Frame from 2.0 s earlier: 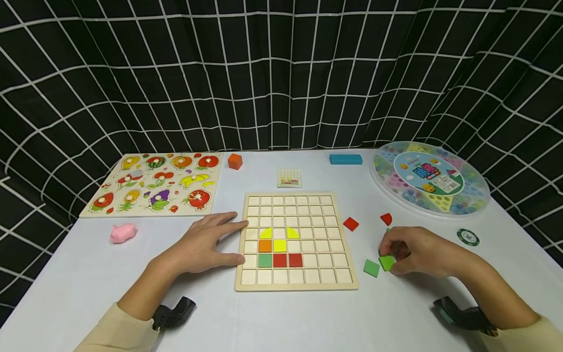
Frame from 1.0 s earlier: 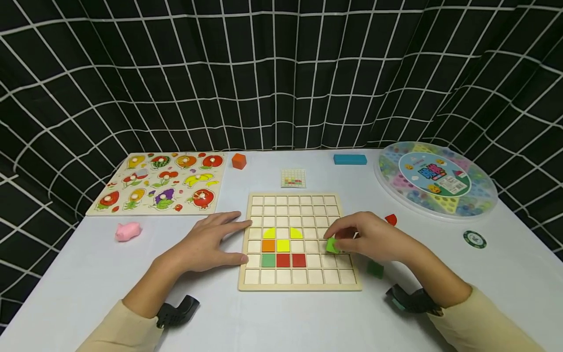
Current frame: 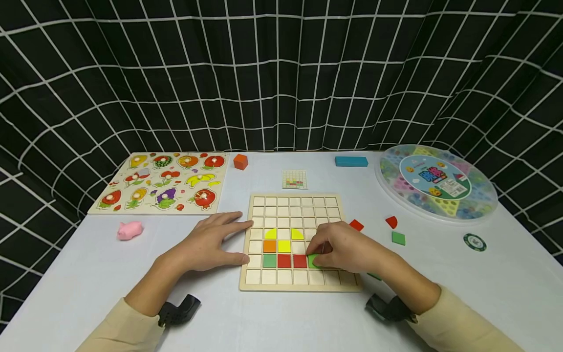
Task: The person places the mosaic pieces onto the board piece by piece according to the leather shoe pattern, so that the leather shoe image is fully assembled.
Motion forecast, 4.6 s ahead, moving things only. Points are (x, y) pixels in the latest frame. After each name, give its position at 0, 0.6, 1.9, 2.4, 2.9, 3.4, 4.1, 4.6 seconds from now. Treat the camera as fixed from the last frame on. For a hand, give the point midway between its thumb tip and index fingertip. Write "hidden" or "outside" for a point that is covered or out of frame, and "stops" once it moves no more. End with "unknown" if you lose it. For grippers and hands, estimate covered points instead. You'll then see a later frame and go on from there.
green square tile: (376, 276) (376, 276) (372, 264) (356, 252) (331, 262) stops
right hand: (316, 261) (342, 255) (373, 267) (358, 255) (331, 260) (337, 255) (397, 234) (400, 241)

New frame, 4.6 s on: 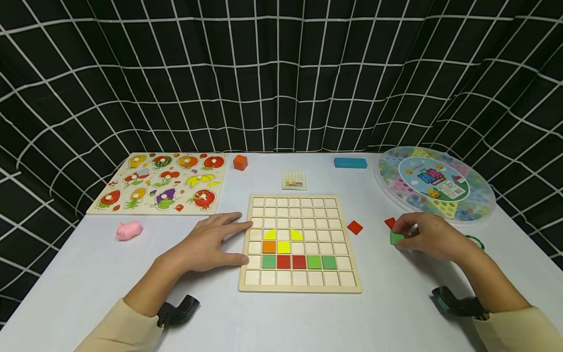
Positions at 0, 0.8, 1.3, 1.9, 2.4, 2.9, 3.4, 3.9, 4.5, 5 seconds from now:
green square tile: (397, 239) (344, 235) (304, 243) (298, 249) stops
red square tile: (355, 227) (355, 227) (355, 227) (355, 227) (355, 227) (355, 227) (355, 227) (341, 224) (313, 246) (313, 248)
right hand: (399, 242) (347, 233) (307, 241) (302, 247) (337, 234) (358, 230) (361, 229) (341, 222) (314, 243) (316, 246)

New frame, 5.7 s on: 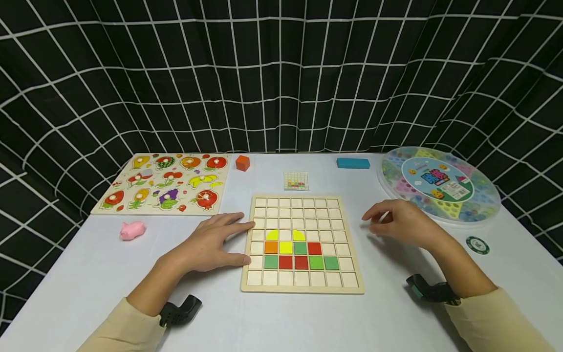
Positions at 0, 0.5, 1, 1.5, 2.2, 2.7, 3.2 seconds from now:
red quarter-circle tile: (393, 223) (393, 223) (392, 223) (386, 223) (359, 223) (329, 243) (328, 249)
right hand: (371, 226) (396, 224) (397, 228) (390, 228) (360, 223) (332, 242) (329, 247)

